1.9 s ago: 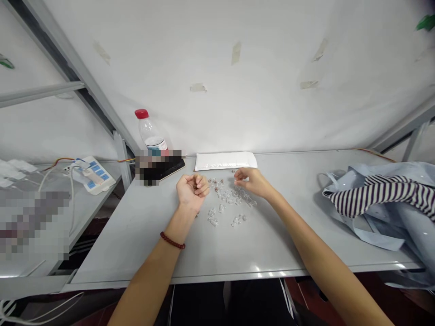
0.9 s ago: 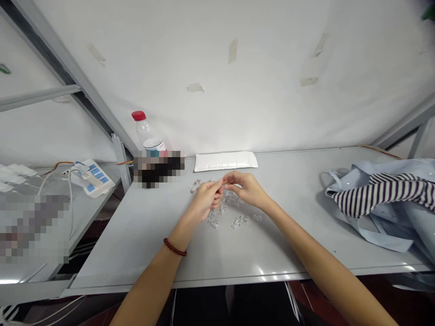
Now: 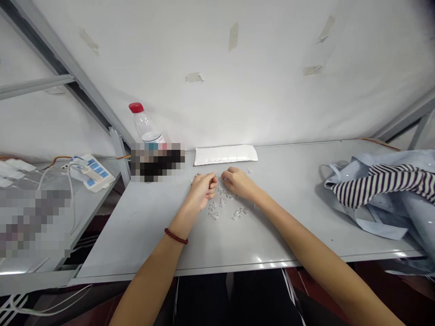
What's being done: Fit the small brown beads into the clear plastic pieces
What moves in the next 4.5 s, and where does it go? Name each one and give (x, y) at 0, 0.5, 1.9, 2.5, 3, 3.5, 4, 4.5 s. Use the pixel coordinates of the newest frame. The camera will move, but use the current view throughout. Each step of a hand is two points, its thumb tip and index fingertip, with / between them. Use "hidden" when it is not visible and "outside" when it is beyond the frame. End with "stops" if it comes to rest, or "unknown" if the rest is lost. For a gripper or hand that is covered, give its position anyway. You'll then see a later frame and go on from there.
left hand: (218, 172)/(215, 181) (223, 171)/(218, 184) (195, 164)/(193, 172) (209, 176)/(208, 180) (206, 166)/(202, 181) (194, 166)/(196, 168) (211, 167)/(209, 180) (202, 164)/(200, 179)
right hand: (227, 180)/(222, 181) (224, 175)/(223, 173) (233, 175)/(231, 177) (221, 179)/(216, 180) (226, 176)/(220, 179) (217, 176)/(207, 173) (214, 174)/(212, 174) (216, 173)/(215, 180)

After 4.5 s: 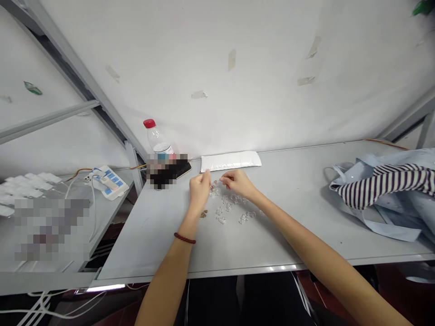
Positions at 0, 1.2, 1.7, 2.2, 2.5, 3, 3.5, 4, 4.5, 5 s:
left hand: (208, 171)/(207, 185) (216, 173)/(214, 188) (200, 172)/(201, 176) (207, 176)/(210, 179) (213, 174)/(213, 187) (209, 173)/(206, 180) (192, 168)/(193, 174) (209, 175)/(209, 182) (219, 170)/(216, 186) (215, 175)/(212, 187)
right hand: (222, 179)/(222, 186) (218, 178)/(215, 182) (217, 183)/(213, 181) (222, 185)/(219, 187) (219, 182)/(215, 182) (220, 181)/(218, 181) (215, 181)/(210, 178) (220, 183)/(216, 184) (217, 179)/(216, 179) (215, 180)/(216, 185)

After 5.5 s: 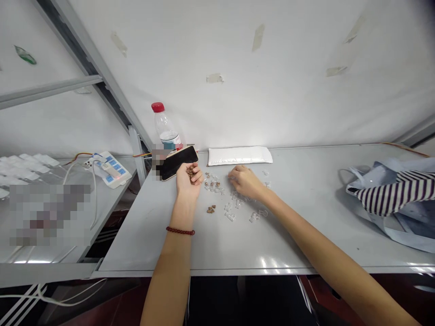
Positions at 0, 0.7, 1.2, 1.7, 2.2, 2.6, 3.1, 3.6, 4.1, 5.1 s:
handful of small brown beads: (190, 172) (196, 173) (187, 172) (177, 171) (166, 170) (169, 168) (177, 169) (186, 171) (195, 173) (201, 174)
clear plastic piece with brown bead: hidden hidden (190, 180) (190, 180) (190, 180) (213, 177) (243, 173) (252, 171) hidden hidden
left hand: (194, 163)/(195, 164) (199, 162)/(199, 168) (225, 163)/(222, 177) (227, 167)/(224, 179) (167, 158)/(169, 162) (168, 156)/(170, 162) (235, 163)/(233, 180) (241, 170)/(233, 186) (203, 160)/(198, 171) (207, 162)/(204, 170)
right hand: (233, 179)/(227, 176) (213, 172)/(208, 170) (223, 170)/(222, 165) (234, 174)/(234, 178) (213, 175)/(210, 176) (184, 190)/(182, 194) (240, 175)/(239, 172) (240, 177)/(237, 178) (239, 179)/(238, 180) (222, 179)/(215, 179)

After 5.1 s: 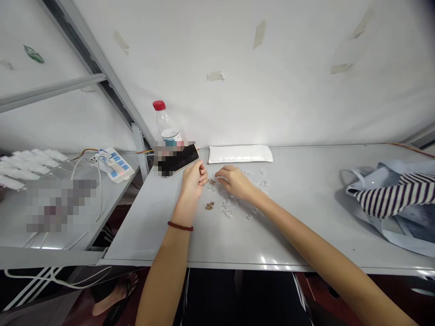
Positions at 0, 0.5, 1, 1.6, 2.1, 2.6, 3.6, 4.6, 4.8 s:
handful of small brown beads: (200, 171) hidden hidden (193, 177) hidden hidden (207, 208) stops
left hand: (206, 160)/(203, 168) (201, 159)/(199, 167) (212, 157)/(209, 171) (202, 168)/(198, 179) (207, 189)/(206, 198) (214, 197)/(216, 202) (189, 196)/(197, 196) (196, 175)/(196, 178) (202, 183)/(197, 186)
right hand: (221, 177)/(215, 177) (215, 178)/(211, 183) (214, 166)/(211, 167) (231, 170)/(230, 177) (220, 193)/(216, 185) (219, 198)/(215, 192) (211, 189)/(212, 188) (233, 178)/(233, 177) (232, 177)/(233, 177)

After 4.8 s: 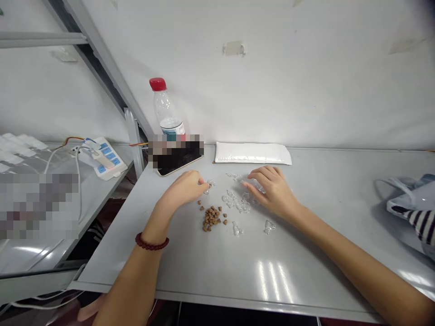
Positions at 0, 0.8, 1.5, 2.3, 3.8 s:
left hand: (207, 188)/(201, 191) (251, 189)/(243, 194) (215, 172)/(215, 176) (244, 179)/(240, 185) (227, 208)/(231, 205)
right hand: (247, 184)/(246, 182) (240, 197)/(234, 190) (250, 187)/(242, 185) (245, 187)/(240, 183) (275, 208)/(265, 205)

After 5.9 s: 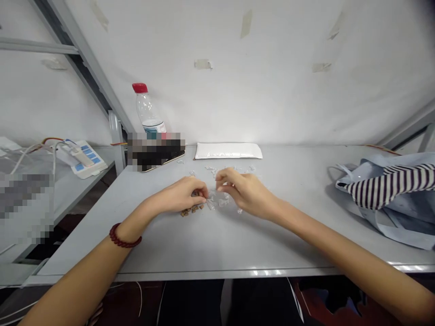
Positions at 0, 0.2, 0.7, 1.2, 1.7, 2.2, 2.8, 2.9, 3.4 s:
left hand: (204, 196)/(204, 194) (207, 193)/(210, 195) (218, 180)/(221, 181) (217, 184)/(220, 185) (222, 191)/(228, 184) (212, 181)/(209, 174) (179, 161)/(188, 156) (179, 162)/(189, 156) (187, 159)/(193, 155)

